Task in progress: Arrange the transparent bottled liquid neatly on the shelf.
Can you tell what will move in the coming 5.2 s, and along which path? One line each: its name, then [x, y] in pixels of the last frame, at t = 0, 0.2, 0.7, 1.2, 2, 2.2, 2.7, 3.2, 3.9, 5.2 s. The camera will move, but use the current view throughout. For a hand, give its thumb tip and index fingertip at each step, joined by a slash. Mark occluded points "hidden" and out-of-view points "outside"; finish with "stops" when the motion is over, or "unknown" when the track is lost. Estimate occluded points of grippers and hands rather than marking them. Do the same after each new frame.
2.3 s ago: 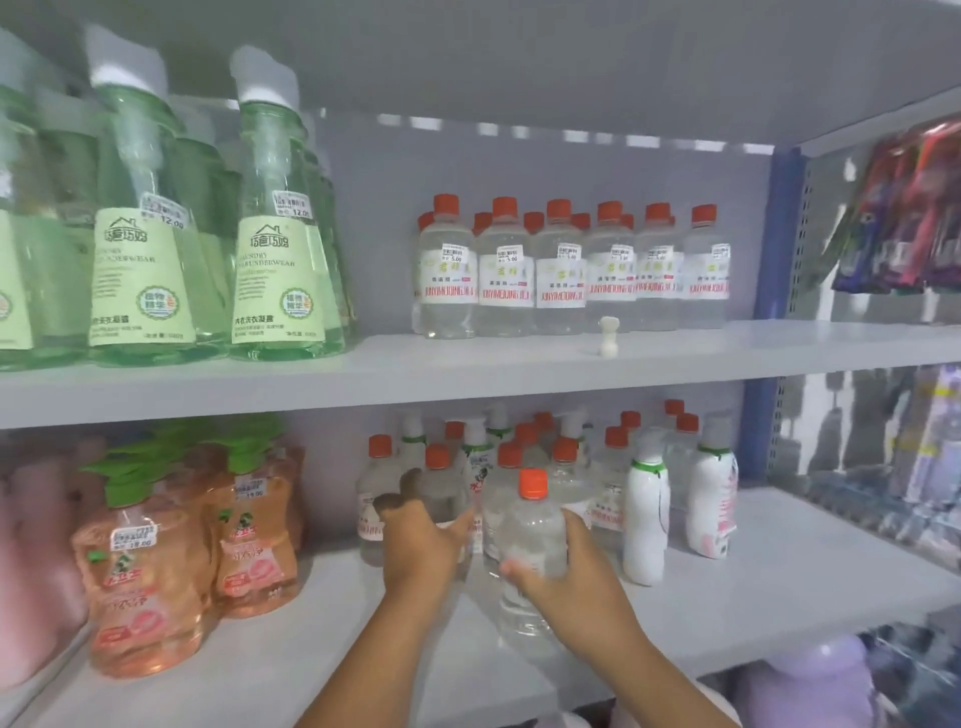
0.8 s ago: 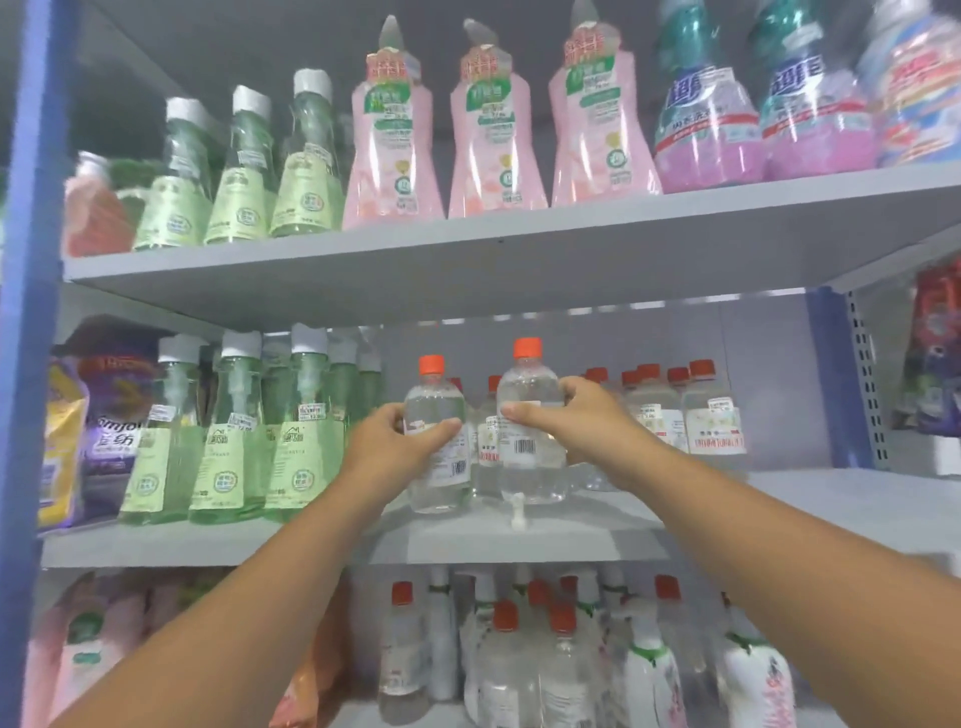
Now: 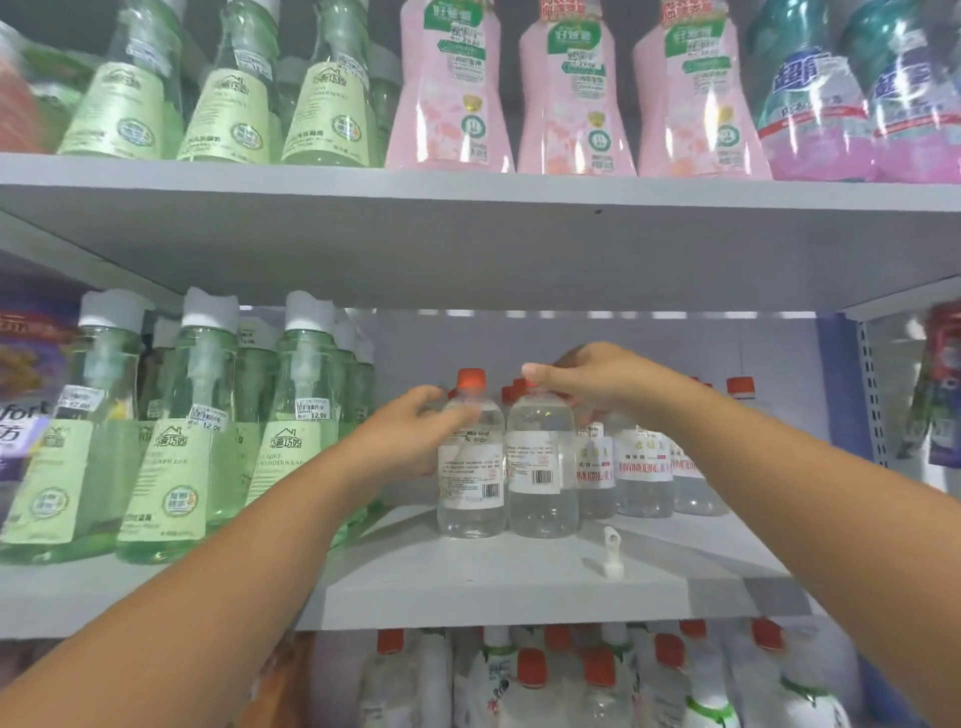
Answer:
clear bottle with red cap: [471, 458] [472, 457] [467, 457] [466, 456] [465, 457] [464, 456] [467, 448] [502, 474] stops
clear bottle with red cap: [530, 696] [530, 696] [530, 696] [530, 696] [530, 696] [530, 696] [530, 696] outside outside [606, 457]
clear bottle with red cap: [599, 695] [599, 695] [599, 695] [599, 695] [599, 695] [599, 695] [599, 695] [599, 695] outside [687, 452]
left hand: [480, 406]/[458, 391] [476, 445]/[470, 408] [488, 464]/[461, 426] [488, 510]/[454, 452] [485, 481]/[458, 443] [483, 483]/[458, 444] [490, 478]/[460, 445] outside outside [641, 390]/[626, 380]
right hand: [515, 368]/[543, 385] [513, 380]/[543, 389] [513, 387]/[534, 391] [519, 395]/[532, 394] [519, 409]/[533, 406] [519, 412]/[535, 412] [520, 429]/[532, 420] outside outside [669, 467]/[671, 448]

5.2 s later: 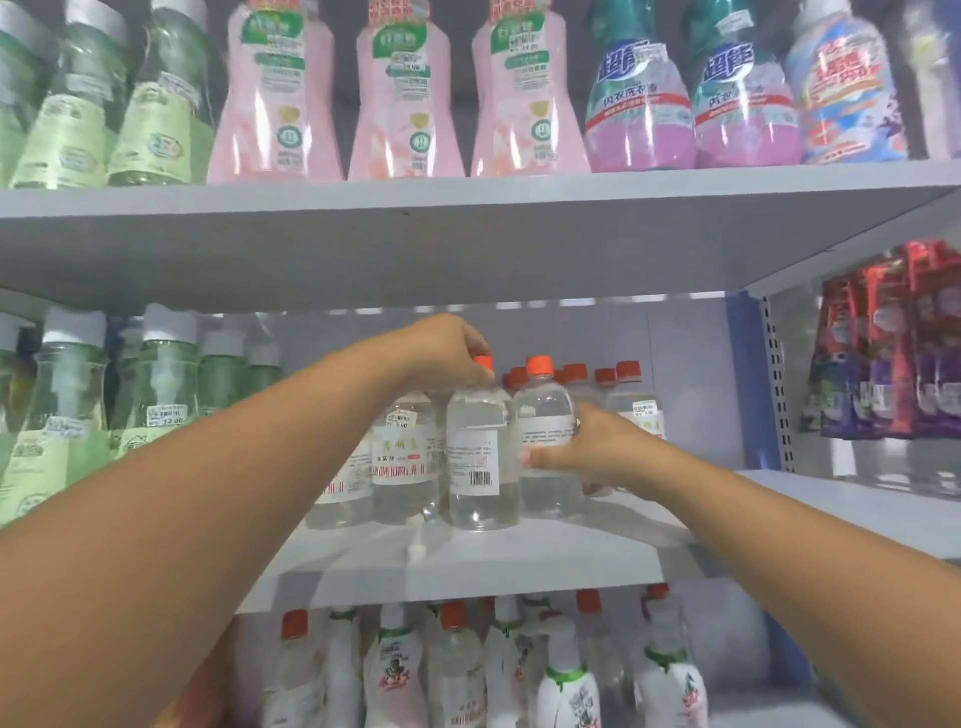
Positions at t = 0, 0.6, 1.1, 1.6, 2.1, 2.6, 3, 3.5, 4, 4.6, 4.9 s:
clear bottle with red cap: [542, 687] [542, 687] [542, 687] [542, 687] [542, 687] [542, 687] [542, 687] [549, 706] outside outside outside
clear bottle with red cap: [455, 668] [455, 668] [455, 668] [455, 668] [455, 668] [455, 668] [455, 668] [455, 668] [456, 681] outside outside
white pump bottle with green collar: [568, 683] [568, 683] [568, 683] [568, 683] [568, 683] [568, 683] [603, 718] [655, 707] [653, 684] stops
left hand: [491, 381]/[486, 372] [485, 379]/[472, 379] [491, 378]/[474, 385] [488, 375]/[465, 380] [482, 373]/[475, 374] [374, 674]/[390, 664] [519, 688]/[504, 657] [581, 705]/[536, 670] outside/[345, 703] outside/[406, 712] outside/[538, 628]
right hand: [517, 454]/[526, 436] [503, 373]/[532, 375] [513, 370]/[522, 375] [514, 369]/[521, 372] [519, 372]/[524, 373] [608, 712]/[610, 674] outside/[599, 700] outside/[645, 688] [433, 604]/[459, 608] [509, 726]/[520, 686] outside/[622, 704]

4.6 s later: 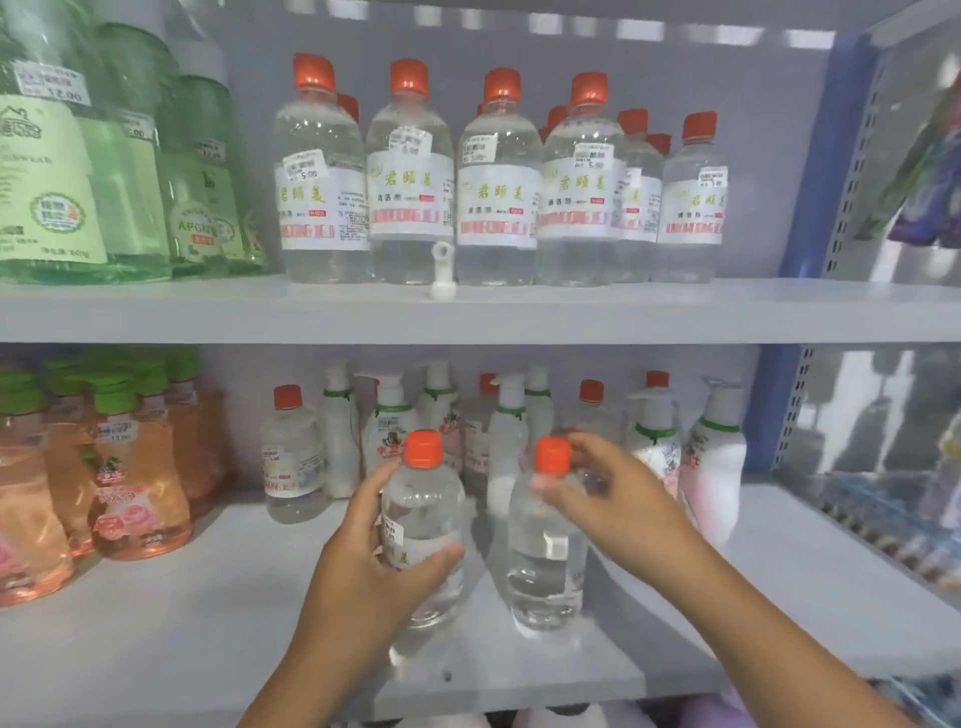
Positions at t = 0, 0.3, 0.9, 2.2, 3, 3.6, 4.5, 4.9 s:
clear bottle with red cap: [423, 530] [665, 476] [823, 169] [667, 197] [660, 202] [656, 190] stops
clear bottle with red cap: [547, 536] [723, 525] [904, 169] [744, 198] [731, 203] [728, 192] stops
clear bottle with red cap: [592, 416] [592, 416] [592, 416] [592, 416] [592, 416] [592, 416] [592, 416] [593, 443]
clear bottle with red cap: hidden hidden [692, 426] [692, 426] [692, 426] [692, 426] [692, 426] [678, 450]
left hand: [461, 557]/[417, 467] [711, 544]/[620, 364] [882, 164]/[762, 103] [684, 100]/[671, 114] [681, 105]/[660, 111] [718, 456]/[680, 432] [608, 459]/[593, 444] [616, 425]/[576, 398]
right hand: [525, 481]/[534, 451] [664, 490]/[666, 459] [879, 57]/[837, 118] [721, 96]/[737, 119] [716, 103]/[729, 123] [816, 440]/[831, 421] [680, 444]/[691, 428] [643, 455]/[666, 427]

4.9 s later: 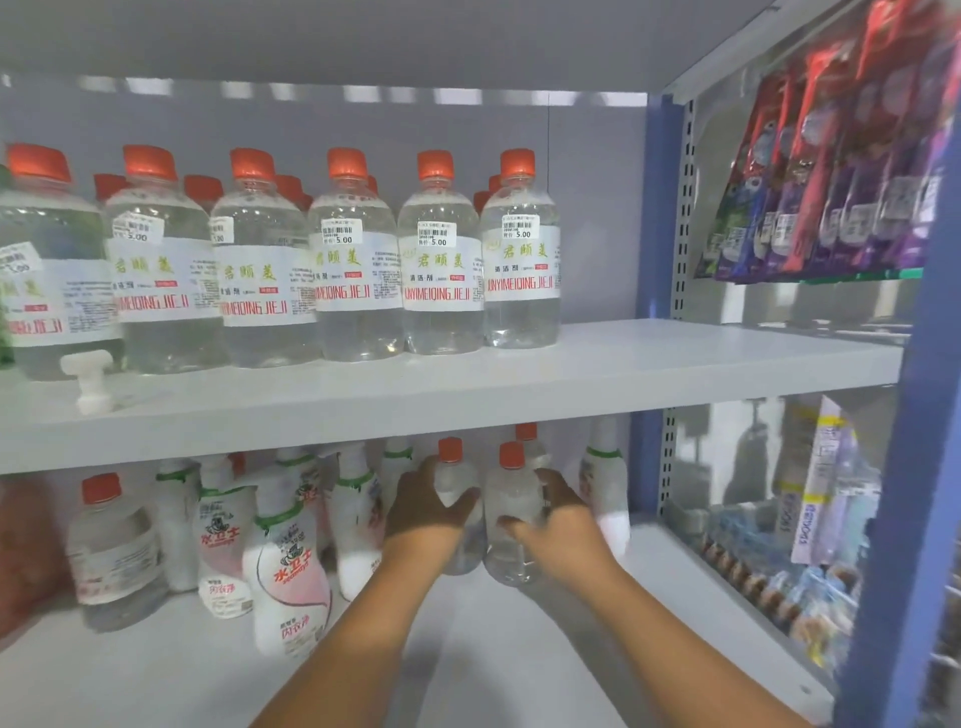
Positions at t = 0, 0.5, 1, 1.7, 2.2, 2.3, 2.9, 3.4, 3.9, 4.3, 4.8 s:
clear bottle with red cap: [455, 506] [438, 637] [518, 128] [451, 255] [442, 258] [442, 257] [440, 261] [442, 260] stops
clear bottle with red cap: [512, 515] [572, 635] [951, 95] [567, 244] [546, 249] stops
left hand: [477, 484]/[442, 456] [473, 612]/[446, 551] unknown
right hand: [498, 517]/[520, 484] [551, 627]/[562, 560] [797, 102]/[742, 107] [529, 222]/[547, 221] [525, 141]/[558, 176] [546, 95]/[557, 123] [521, 128]/[526, 143] [513, 128]/[519, 149] [516, 128]/[525, 146] [543, 236]/[562, 221] [525, 298]/[555, 268]

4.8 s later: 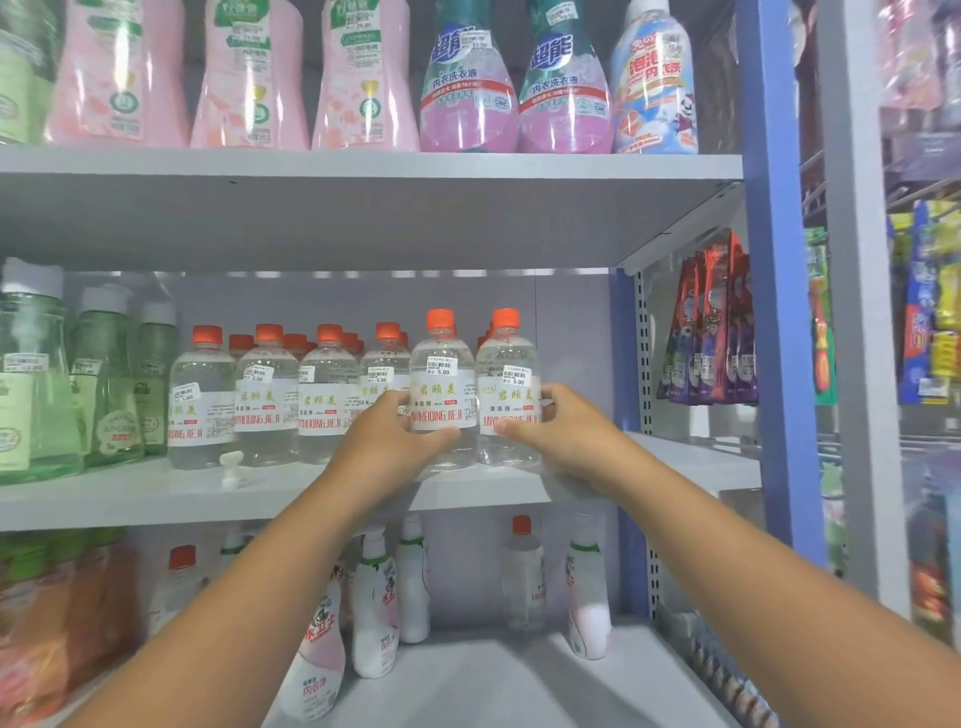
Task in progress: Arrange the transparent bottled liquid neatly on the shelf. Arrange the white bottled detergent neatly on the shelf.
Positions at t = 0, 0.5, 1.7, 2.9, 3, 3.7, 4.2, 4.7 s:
clear bottle with red cap: [177, 588] [177, 588] [172, 601] outside [4, 435] [279, 398] [300, 396] [302, 399]
clear bottle with red cap: [524, 575] [524, 575] [527, 568] [184, 577] [217, 438] [343, 394] [359, 395] [373, 395]
left hand: [454, 425]/[419, 391] [461, 431]/[418, 401] [189, 642]/[168, 656] outside/[69, 570] [27, 533]/[70, 427] [300, 404]/[279, 399] [315, 403]/[293, 390] [316, 422]/[290, 394]
right hand: [494, 421]/[519, 399] [501, 432]/[511, 422] [494, 588]/[547, 582] [97, 659]/[258, 509] [167, 467]/[274, 403] [303, 403]/[401, 375] [310, 355]/[386, 332] [360, 325]/[377, 328]

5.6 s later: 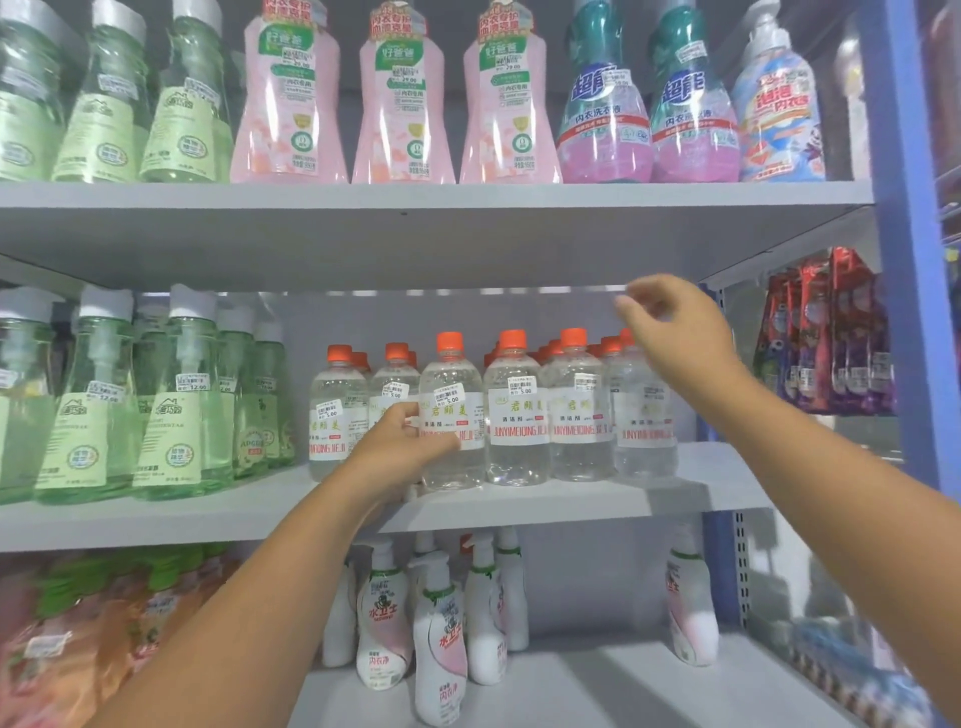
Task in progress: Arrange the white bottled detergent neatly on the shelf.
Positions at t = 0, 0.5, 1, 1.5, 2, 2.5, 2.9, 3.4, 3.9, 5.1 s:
clear bottle with red cap: hidden hidden hidden hidden [378, 597] [378, 597] [378, 597] [387, 603] [388, 665] [287, 389]
clear bottle with red cap: hidden hidden hidden [453, 580] [453, 580] [453, 580] [462, 594] [453, 618] [435, 653] [354, 357]
white pump bottle with green collar: [438, 641] [438, 641] [438, 641] [434, 634] [284, 614] [273, 607] stops
white pump bottle with green collar: [483, 612] [483, 612] [483, 612] [486, 601] [558, 600] [576, 591] stops
white pump bottle with green collar: [383, 618] [383, 618] [383, 618] [383, 618] [383, 618] [385, 612] [293, 633] stops
left hand: [459, 435]/[434, 409] [464, 442]/[431, 411] [436, 416]/[397, 370] [459, 660]/[431, 636] [305, 633]/[280, 641] [405, 612]/[381, 579] [311, 627]/[273, 638] [385, 550]/[386, 563] [394, 599]/[391, 596] [283, 294]/[290, 308]
right hand: [619, 296]/[623, 286] [624, 432]/[643, 413] [663, 412]/[693, 384] [469, 632]/[494, 593] [533, 601]/[564, 597] [476, 577]/[480, 562] [464, 550]/[468, 566] [452, 568]/[458, 564] [447, 606]/[445, 607] [358, 268]/[380, 288]

